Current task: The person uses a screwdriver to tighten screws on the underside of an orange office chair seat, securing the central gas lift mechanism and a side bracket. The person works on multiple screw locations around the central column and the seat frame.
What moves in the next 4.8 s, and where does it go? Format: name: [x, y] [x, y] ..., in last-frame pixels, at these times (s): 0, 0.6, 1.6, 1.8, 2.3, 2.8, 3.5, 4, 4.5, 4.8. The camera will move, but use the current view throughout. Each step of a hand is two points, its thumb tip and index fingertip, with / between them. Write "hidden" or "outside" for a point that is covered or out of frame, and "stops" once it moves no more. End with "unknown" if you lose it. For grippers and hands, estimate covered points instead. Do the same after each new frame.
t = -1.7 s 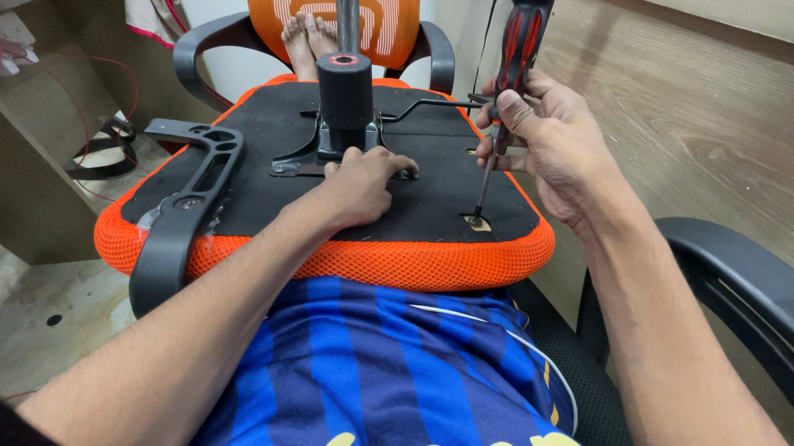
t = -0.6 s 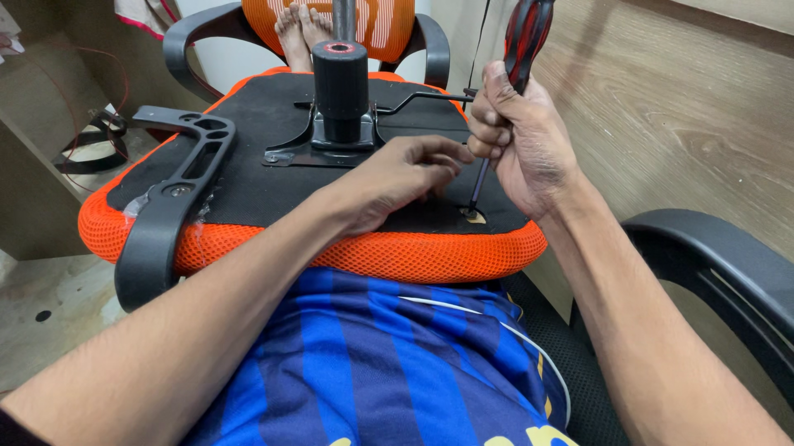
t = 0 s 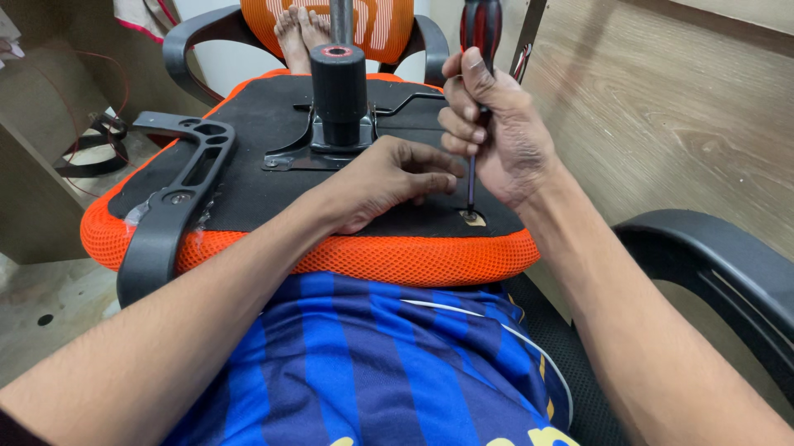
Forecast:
red and black screwdriver: [478, 81] [501, 70] [463, 81] [467, 85] [470, 85] [466, 85] [473, 85] [463, 85] stops
left hand: [453, 185]/[463, 174] [456, 205]/[469, 191] [462, 210]/[466, 202] [461, 212]/[463, 204] [463, 216]/[459, 211] [466, 224]/[451, 218] [466, 208]/[470, 204] [465, 206]/[458, 208] [466, 222]/[462, 214] [471, 221]/[476, 207]
right hand: [478, 42]/[450, 71] [473, 49]/[468, 63] [462, 51]/[462, 65] [478, 54]/[461, 63] [476, 67]/[464, 68] [460, 75]/[464, 64] [490, 69]/[460, 66] [486, 75]/[463, 65] [474, 77]/[468, 56] [485, 72]/[452, 76]

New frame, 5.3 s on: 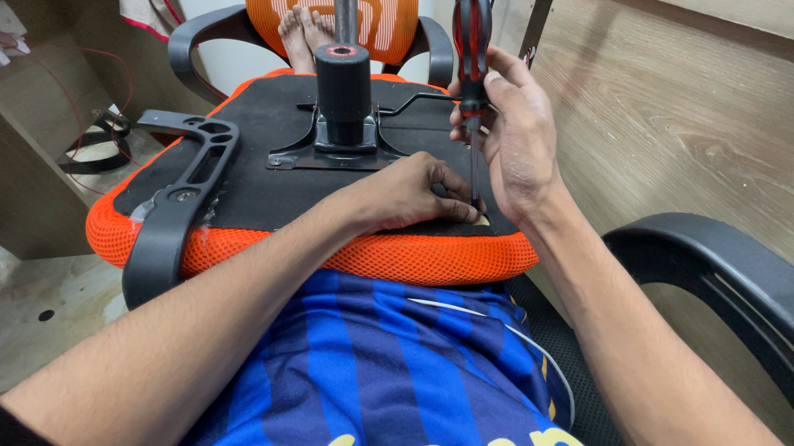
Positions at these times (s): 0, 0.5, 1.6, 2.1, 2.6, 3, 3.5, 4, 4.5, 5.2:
red and black screwdriver: [471, 84] [480, 83] [497, 83] [467, 87] [461, 85] [465, 85] [464, 86] [470, 82] [466, 82] [461, 83]
left hand: [480, 221]/[484, 212] [483, 222]/[482, 214] [480, 213]/[480, 212] [483, 218]/[483, 215] [478, 217]/[474, 214] [480, 221]/[474, 215] [481, 211]/[478, 211] [476, 220]/[462, 217] [477, 221]/[455, 220] [477, 217]/[462, 216]
right hand: [488, 74]/[472, 54] [486, 78]/[481, 56] [500, 75]/[477, 63] [478, 77]/[458, 69] [469, 78]/[451, 67] [478, 74]/[451, 82] [462, 83]/[466, 61] [463, 87]/[478, 57] [453, 93]/[467, 66] [460, 96]/[464, 73]

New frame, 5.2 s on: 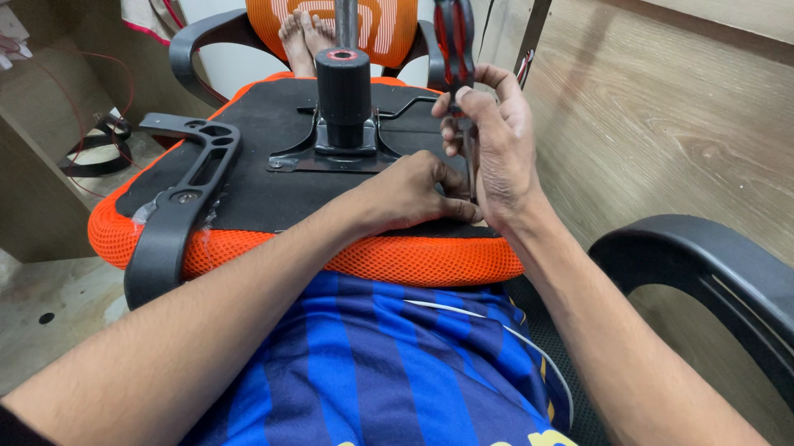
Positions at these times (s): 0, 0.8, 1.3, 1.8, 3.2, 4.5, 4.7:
red and black screwdriver: [460, 84] [475, 82] [443, 89] [463, 84] [478, 85] [449, 88] [459, 81]
left hand: [476, 218]/[461, 216] [478, 218]/[476, 218] [477, 217]/[477, 218] [479, 221]/[479, 210] [483, 217]/[478, 219] [481, 215]/[475, 219] [481, 213]/[471, 219]
right hand: [460, 97]/[463, 74] [466, 97]/[479, 76] [428, 112]/[462, 75] [449, 103]/[471, 75] [484, 93]/[469, 79] [447, 96]/[452, 82] [459, 90]/[453, 81]

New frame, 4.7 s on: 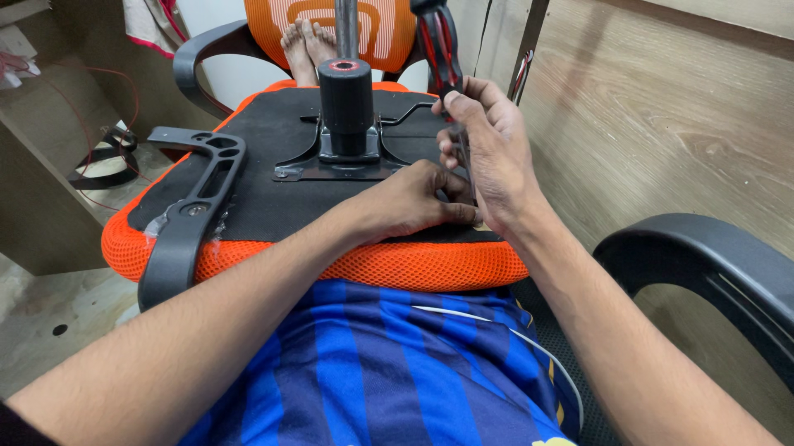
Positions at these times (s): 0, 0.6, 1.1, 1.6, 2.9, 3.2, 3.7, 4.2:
red and black screwdriver: [450, 89] [450, 88] [462, 89] [465, 89] [522, 91] [495, 141] [500, 190] [495, 188]
left hand: [477, 217]/[468, 223] [476, 222]/[463, 224] [479, 220]/[468, 227] [476, 218]/[467, 222] [486, 222]/[470, 219] [493, 222]/[456, 226] [455, 224]/[443, 225] [454, 224]/[443, 225]
right hand: [450, 98]/[445, 89] [434, 103]/[453, 79] [447, 103]/[466, 72] [470, 94]/[465, 64] [521, 64]/[510, 67] [469, 157]/[476, 166] [473, 222]/[487, 223] [461, 219]/[481, 221]

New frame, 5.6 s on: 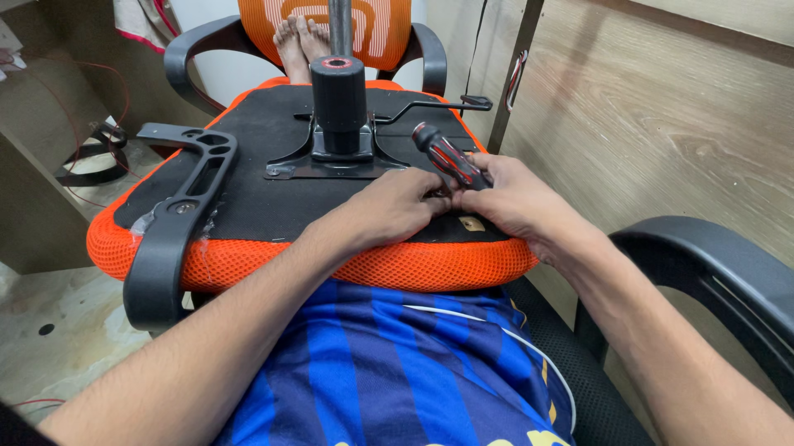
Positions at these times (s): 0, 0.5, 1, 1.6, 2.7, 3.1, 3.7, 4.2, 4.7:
red and black screwdriver: [473, 178] [412, 165] [446, 164] [491, 178] [491, 184] [493, 182] [492, 181] [488, 178] [497, 175]
small dark screw: [452, 197] hidden hidden [464, 214] [460, 212] hidden hidden hidden hidden
left hand: [446, 206]/[440, 202] [388, 149]/[412, 148] [397, 149]/[417, 150] [428, 175]/[441, 184] [441, 210]/[458, 212] [480, 229]/[467, 207] [469, 222]/[463, 213] [475, 228]/[461, 212] [476, 227]/[454, 218]
right hand: [446, 194]/[441, 184] [371, 182]/[386, 186] [427, 194]/[426, 186] [463, 207]/[466, 194] [466, 210]/[481, 213] [459, 190]/[481, 220] [463, 196]/[477, 201] [457, 199]/[472, 200] [467, 202]/[478, 204]

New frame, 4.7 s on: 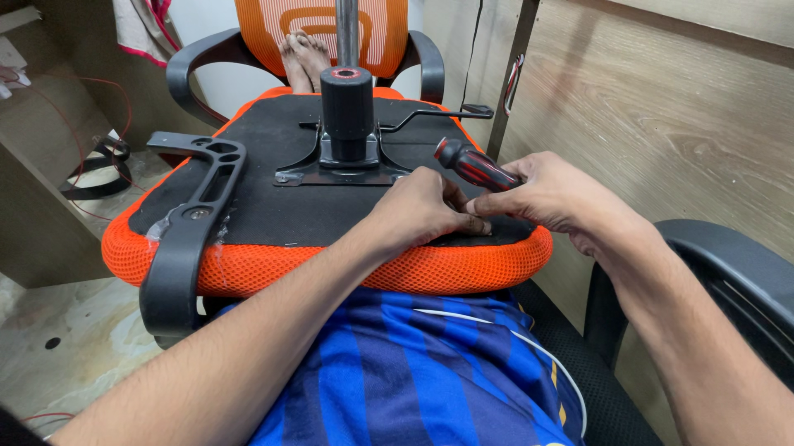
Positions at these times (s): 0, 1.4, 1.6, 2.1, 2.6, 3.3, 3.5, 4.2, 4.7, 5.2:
left hand: [482, 234]/[460, 225] [479, 232]/[472, 213] [477, 229]/[474, 222] [472, 226]/[472, 221] [469, 221]/[479, 215] [476, 229]/[468, 224] [477, 232]/[465, 225] [477, 230]/[470, 224] [474, 231]/[465, 224] [475, 232]/[471, 215]
right hand: [473, 209]/[483, 210] [461, 210]/[474, 214] [466, 209]/[467, 204] [464, 206]/[467, 202] [463, 208]/[468, 209] [469, 210]/[476, 210] [476, 211]/[488, 214] [472, 214]/[479, 211] [477, 216]/[487, 217] [466, 214]/[471, 204]

